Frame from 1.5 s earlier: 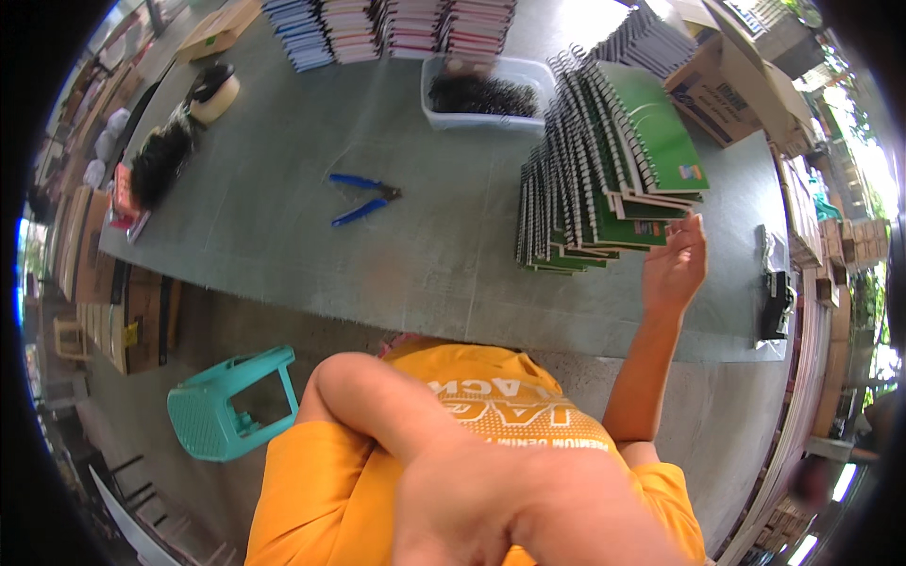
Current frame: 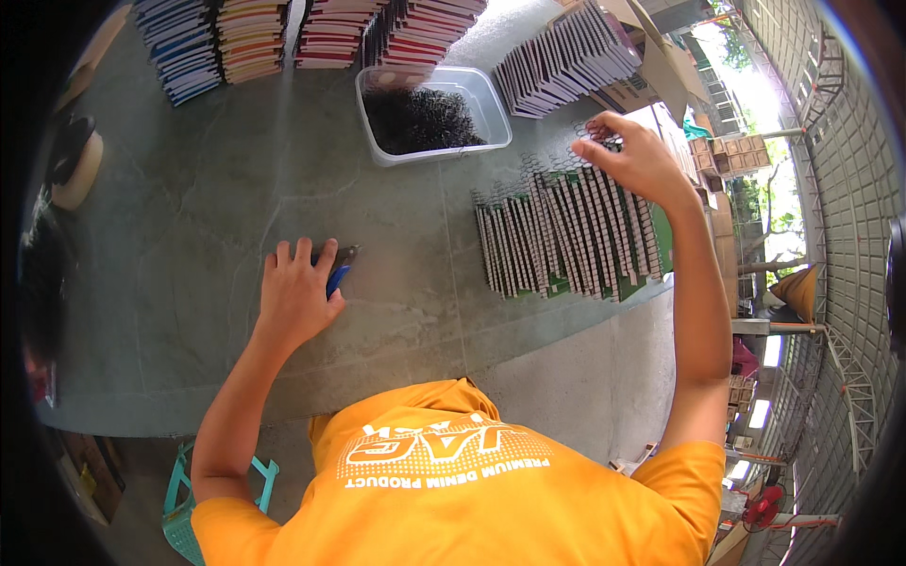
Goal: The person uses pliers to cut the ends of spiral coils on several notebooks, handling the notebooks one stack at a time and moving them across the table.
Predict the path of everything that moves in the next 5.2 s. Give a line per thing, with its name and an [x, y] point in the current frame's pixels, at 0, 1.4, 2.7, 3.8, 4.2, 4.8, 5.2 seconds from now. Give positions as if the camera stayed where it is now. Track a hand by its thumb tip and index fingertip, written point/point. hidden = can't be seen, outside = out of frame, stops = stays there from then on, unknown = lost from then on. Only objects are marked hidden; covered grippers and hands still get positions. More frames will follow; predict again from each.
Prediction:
blue-handled cutting pliers: [338, 269] [432, 209] [433, 185] [436, 198] [437, 192] [440, 193] [438, 200]
left hand: [330, 296]/[325, 246] [434, 233]/[433, 210] [449, 213]/[453, 199] [446, 226]/[451, 211] stops
right hand: [567, 148]/[595, 119] [487, 225]/[498, 203] [487, 206]/[489, 200] [490, 207]/[493, 201] [488, 212]/[493, 202] [490, 209]/[496, 203] [497, 209]/[497, 200]

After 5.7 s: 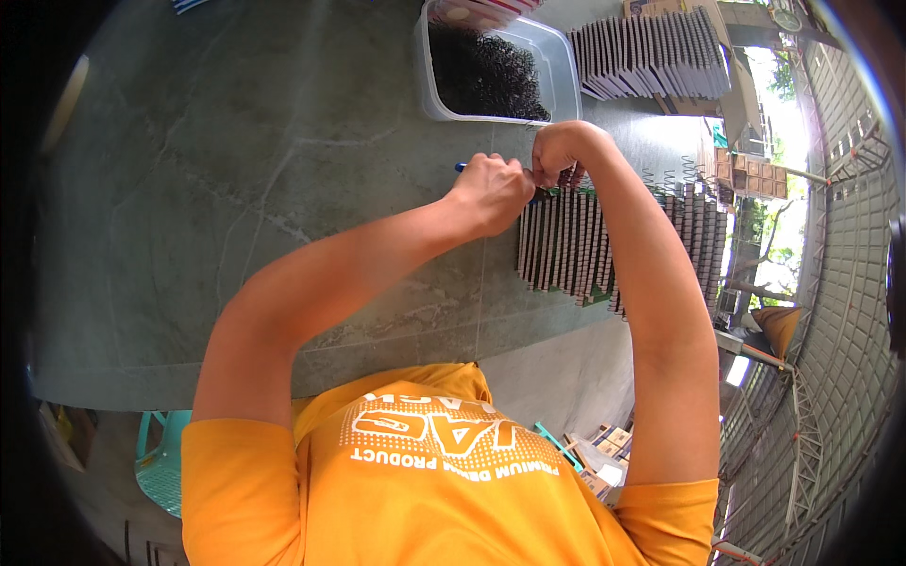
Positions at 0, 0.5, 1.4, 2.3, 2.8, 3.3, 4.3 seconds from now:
blue-handled cutting pliers: [504, 184] [510, 178] [514, 169] [525, 180] [526, 187] [528, 181] [524, 202]
left hand: [503, 199]/[508, 188] [509, 193]/[513, 181] [513, 182]/[520, 167] [521, 197]/[533, 172] [516, 205]/[525, 189] [527, 196]/[536, 179] [518, 213]/[517, 193]
right hand: [544, 187]/[545, 177] [545, 176]/[545, 174] [557, 175]/[545, 174] [563, 180]/[547, 177] [565, 183]/[546, 180] [568, 181]/[553, 180] [580, 185]/[553, 184]

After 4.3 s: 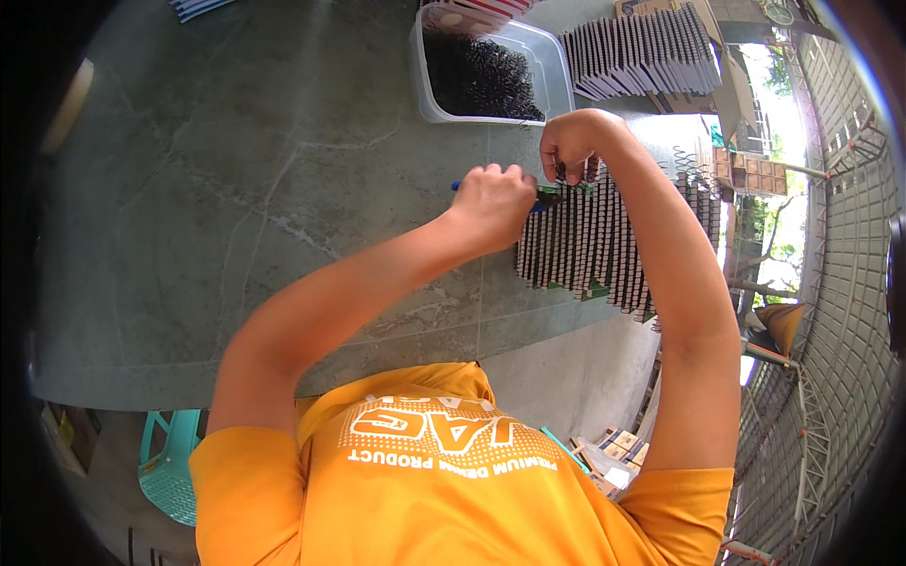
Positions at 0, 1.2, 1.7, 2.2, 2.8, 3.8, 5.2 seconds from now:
blue-handled cutting pliers: [521, 201] [479, 224] [472, 246] [552, 127] [577, 128] [577, 153] [552, 194]
stack of green spiral notebooks: [610, 241] [610, 241] [610, 241] [614, 233] [619, 213] [621, 238] [639, 250]
left hand: [515, 212]/[514, 192] [469, 223]/[479, 217] [463, 244]/[476, 237] [537, 133]/[540, 116] [592, 135]/[585, 137] [600, 150]/[574, 145] [536, 209]/[548, 176]
right hand: [577, 183]/[550, 183] [592, 100]/[578, 80] [679, 169]/[672, 129] [605, 305]/[621, 280] [559, 287]/[582, 253] [666, 230]/[641, 210] [585, 188]/[581, 191]

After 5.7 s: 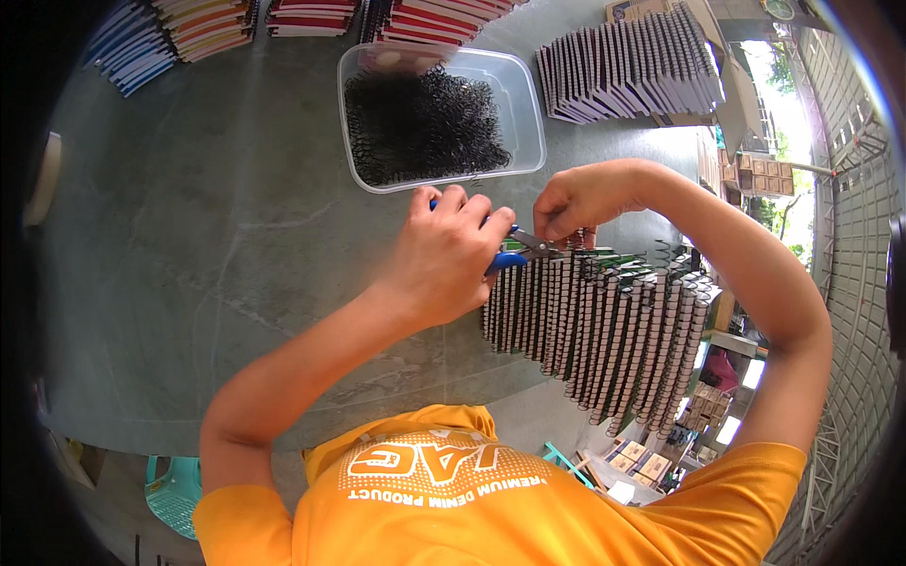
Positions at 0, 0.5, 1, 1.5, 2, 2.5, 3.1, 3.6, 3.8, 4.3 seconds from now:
blue-handled cutting pliers: [511, 249] [520, 255] [537, 258] [540, 275] [531, 276] [541, 286] [532, 281] [545, 290] [554, 286] [562, 271]
left hand: [483, 264]/[505, 218] [485, 273]/[501, 239] [500, 265]/[517, 239] [504, 287]/[530, 245] [499, 287]/[521, 246] [498, 306]/[522, 266] [499, 301]/[518, 267] [502, 302]/[534, 258] [509, 294]/[537, 261] [521, 280]/[544, 239]
right hand: [551, 241]/[549, 249] [566, 243]/[564, 246] [564, 242]/[561, 247] [572, 254]/[573, 255] [576, 264]/[573, 256] [579, 270]/[567, 262] [583, 267]/[568, 264] [578, 257]/[566, 254] [585, 270]/[574, 263] [585, 263]/[579, 259]

